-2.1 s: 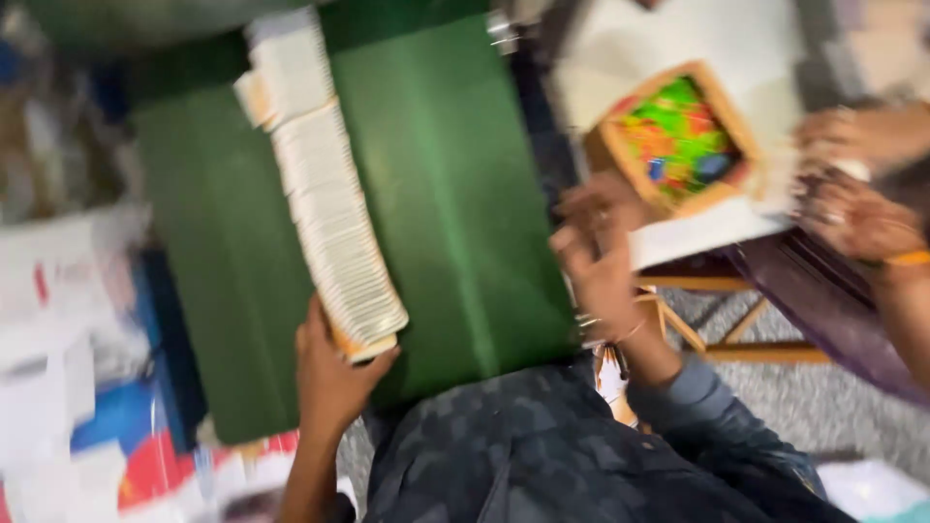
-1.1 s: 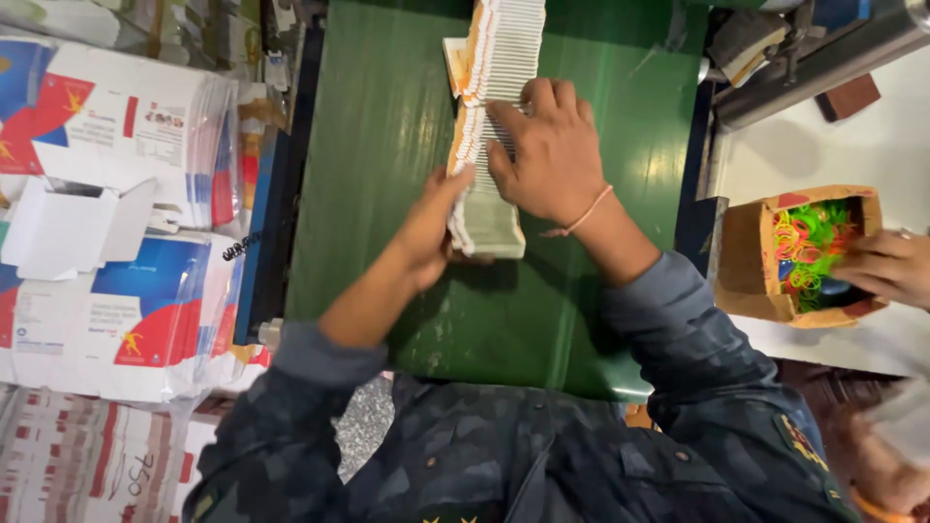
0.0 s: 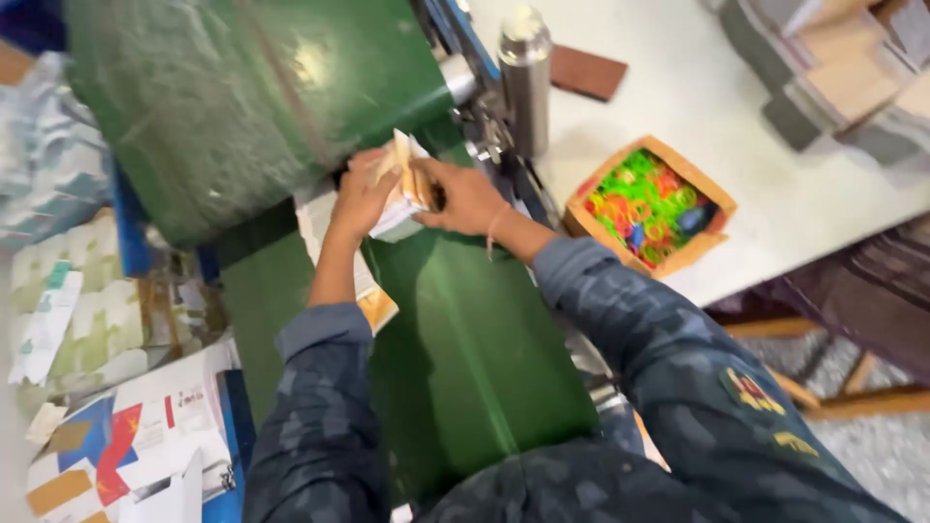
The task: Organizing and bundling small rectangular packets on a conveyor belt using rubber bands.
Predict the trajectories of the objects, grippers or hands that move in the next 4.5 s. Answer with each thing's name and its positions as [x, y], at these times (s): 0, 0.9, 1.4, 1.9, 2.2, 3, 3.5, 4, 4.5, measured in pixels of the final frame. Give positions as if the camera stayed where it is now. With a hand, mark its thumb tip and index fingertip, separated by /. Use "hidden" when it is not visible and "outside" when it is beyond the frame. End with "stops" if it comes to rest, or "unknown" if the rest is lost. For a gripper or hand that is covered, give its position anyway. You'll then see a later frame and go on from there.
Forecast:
stack of white and orange packets: [403, 186] [421, 188] [405, 168] [430, 215] [447, 232] [612, 345] [678, 320] [711, 220] [749, 221]
left hand: [398, 175]/[380, 149] [434, 194]/[419, 149] [410, 165]/[409, 137] [431, 230]/[419, 161] [458, 254]/[427, 175] [589, 186]/[604, 175] [619, 167]/[619, 172] [641, 188]/[640, 179] [627, 167]/[639, 172]
right hand: [422, 219]/[416, 158] [423, 248]/[437, 154] [400, 209]/[431, 155] [446, 235]/[432, 182] [466, 253]/[446, 200] [608, 393]/[609, 298] [678, 353]/[671, 291] [717, 237]/[694, 195] [783, 225]/[746, 178]

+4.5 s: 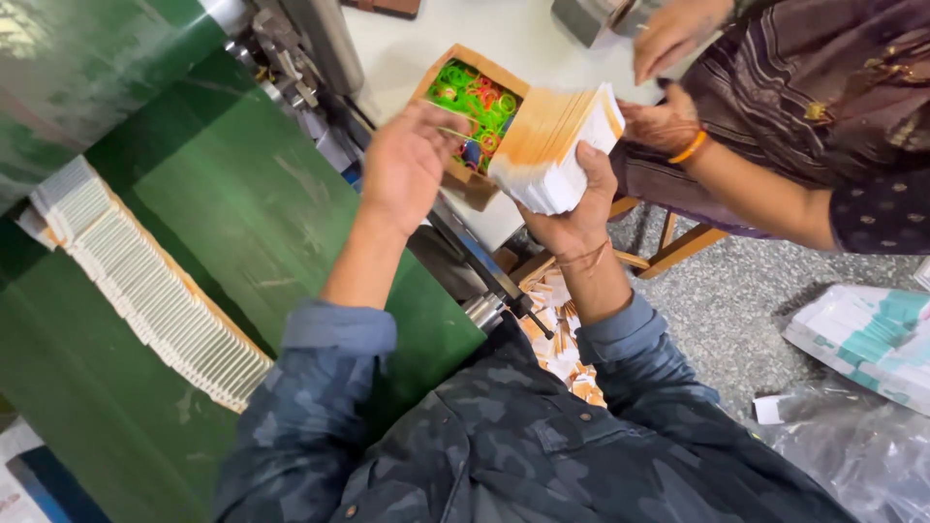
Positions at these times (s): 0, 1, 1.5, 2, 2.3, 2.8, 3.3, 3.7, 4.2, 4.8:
stack of white and orange packets: [557, 145] [533, 128] hidden hidden hidden hidden hidden hidden hidden hidden
stack of white and orange packets: [167, 308] [167, 308] [167, 308] [167, 308] [125, 368] [141, 405] [165, 379] [172, 443] [170, 166] [186, 168]
left hand: [436, 110]/[451, 114] [505, 178]/[487, 108] [256, 385]/[234, 360] [250, 448]/[198, 436] [267, 436]/[209, 425] [216, 412]/[207, 398] [175, 353]/[178, 330] [279, 459]/[200, 422] [184, 153]/[131, 121] [221, 165]/[173, 120]
right hand: [583, 143]/[545, 103] [511, 165]/[568, 94] unknown

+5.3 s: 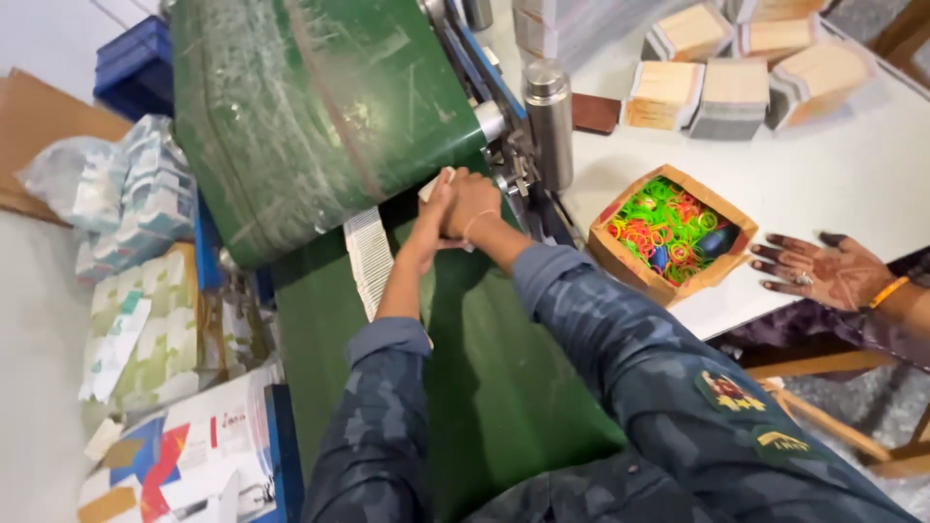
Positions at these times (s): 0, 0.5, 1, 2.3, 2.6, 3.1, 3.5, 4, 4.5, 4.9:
stack of white and orange packets: [439, 196] [853, 163] [806, 191] hidden hidden [624, 210] [624, 210] hidden hidden hidden
stack of white and orange packets: [375, 266] [373, 281] [377, 283] [390, 278] [396, 286] [402, 285] [386, 280] [395, 283] [415, 191] [426, 184]
left hand: [443, 184]/[441, 170] [420, 347]/[351, 330] [441, 351]/[350, 342] [436, 354]/[361, 329] [436, 358]/[361, 331] [437, 370]/[365, 338] [384, 316]/[359, 314] [379, 288]/[359, 277] [431, 236]/[405, 179] [437, 171]/[407, 152]
right hand: [437, 215]/[464, 176] [818, 187]/[866, 143] [787, 191]/[880, 174] unknown

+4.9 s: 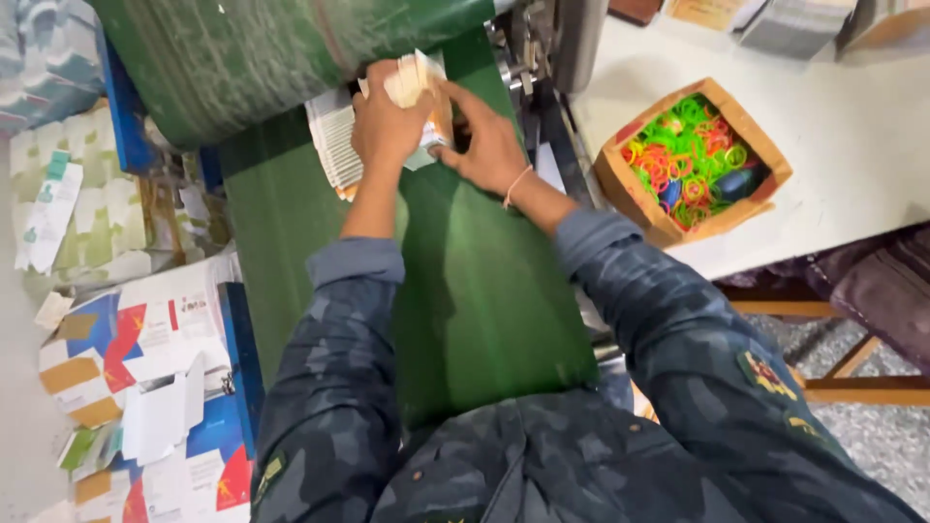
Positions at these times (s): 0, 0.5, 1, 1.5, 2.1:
stack of white and orange packets: [416, 105] [423, 118] [444, 104] [863, 198] [878, 134]
stack of white and orange packets: [336, 142] [336, 142] [336, 142] [336, 170] [343, 177]
left hand: [431, 90]/[395, 61] [443, 110]/[427, 64] [443, 133]/[417, 95] [391, 214]/[305, 201] [393, 227]/[318, 196]
right hand: [429, 148]/[441, 77] [420, 179]/[446, 84] [450, 124]/[478, 80] [857, 184]/[897, 184] [844, 158]/outside

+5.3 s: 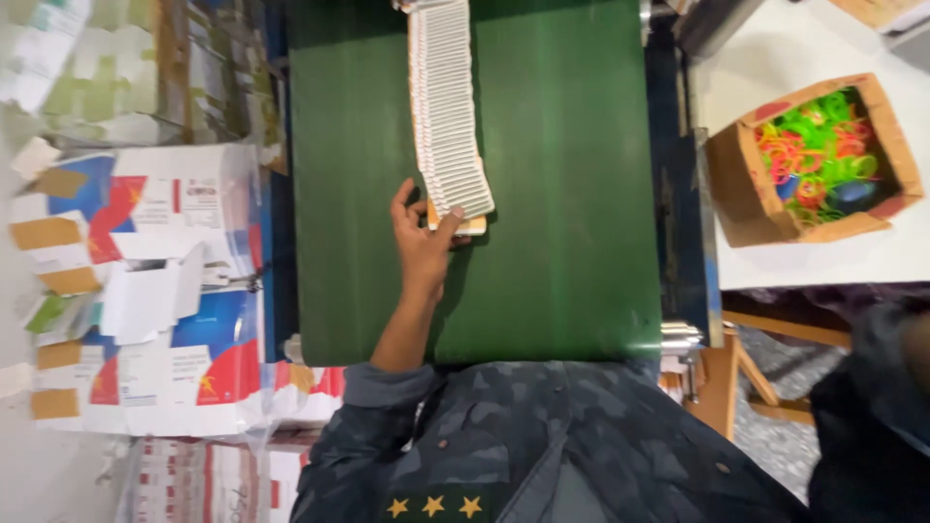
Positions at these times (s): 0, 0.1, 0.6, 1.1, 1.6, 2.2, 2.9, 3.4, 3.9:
stack of white and orange packets: [448, 123] [455, 126] [440, 136] [444, 104] [524, 162] [581, 31] [587, 65] [603, 48] [599, 163]
left hand: [460, 213]/[415, 184] [460, 214]/[415, 184] [448, 199]/[416, 185] [423, 101]/[411, 97] [507, 232]/[506, 174] [593, 22]/outside [593, 63]/outside [622, 29]/[619, 4] [608, 243]/[608, 169]

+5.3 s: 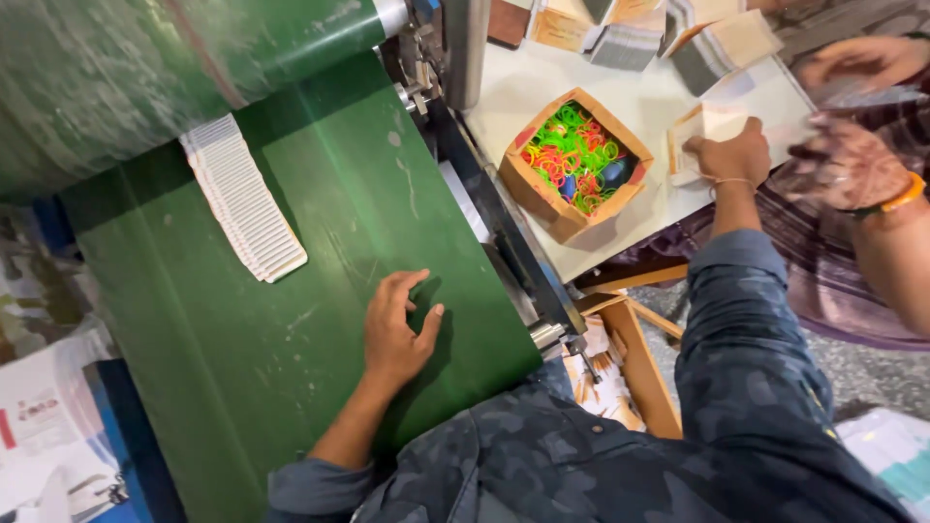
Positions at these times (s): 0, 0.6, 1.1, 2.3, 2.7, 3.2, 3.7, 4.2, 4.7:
stack of white and orange packets: [708, 141] [705, 133] [750, 139] hidden hidden hidden hidden hidden hidden
stack of white and orange packets: [243, 199] [243, 199] [243, 199] [239, 215] [239, 210] [226, 192] [247, 189] [304, 252] [332, 113]
left hand: [438, 308]/[423, 271] [438, 314]/[425, 286] [315, 283]/[300, 267] [249, 230]/[227, 226] [250, 231]/[227, 225] [209, 204]/[230, 194] [231, 186]/[209, 186] [324, 294]/[279, 247] [336, 119]/[308, 79]
right hand: [686, 145]/[743, 127] [686, 145]/[734, 122] [723, 153]/[765, 127] [271, 236]/[283, 197] [270, 232]/[281, 203] [218, 174]/[200, 134] [235, 182]/[215, 138] [332, 279]/[320, 227] [348, 163]/[349, 75]

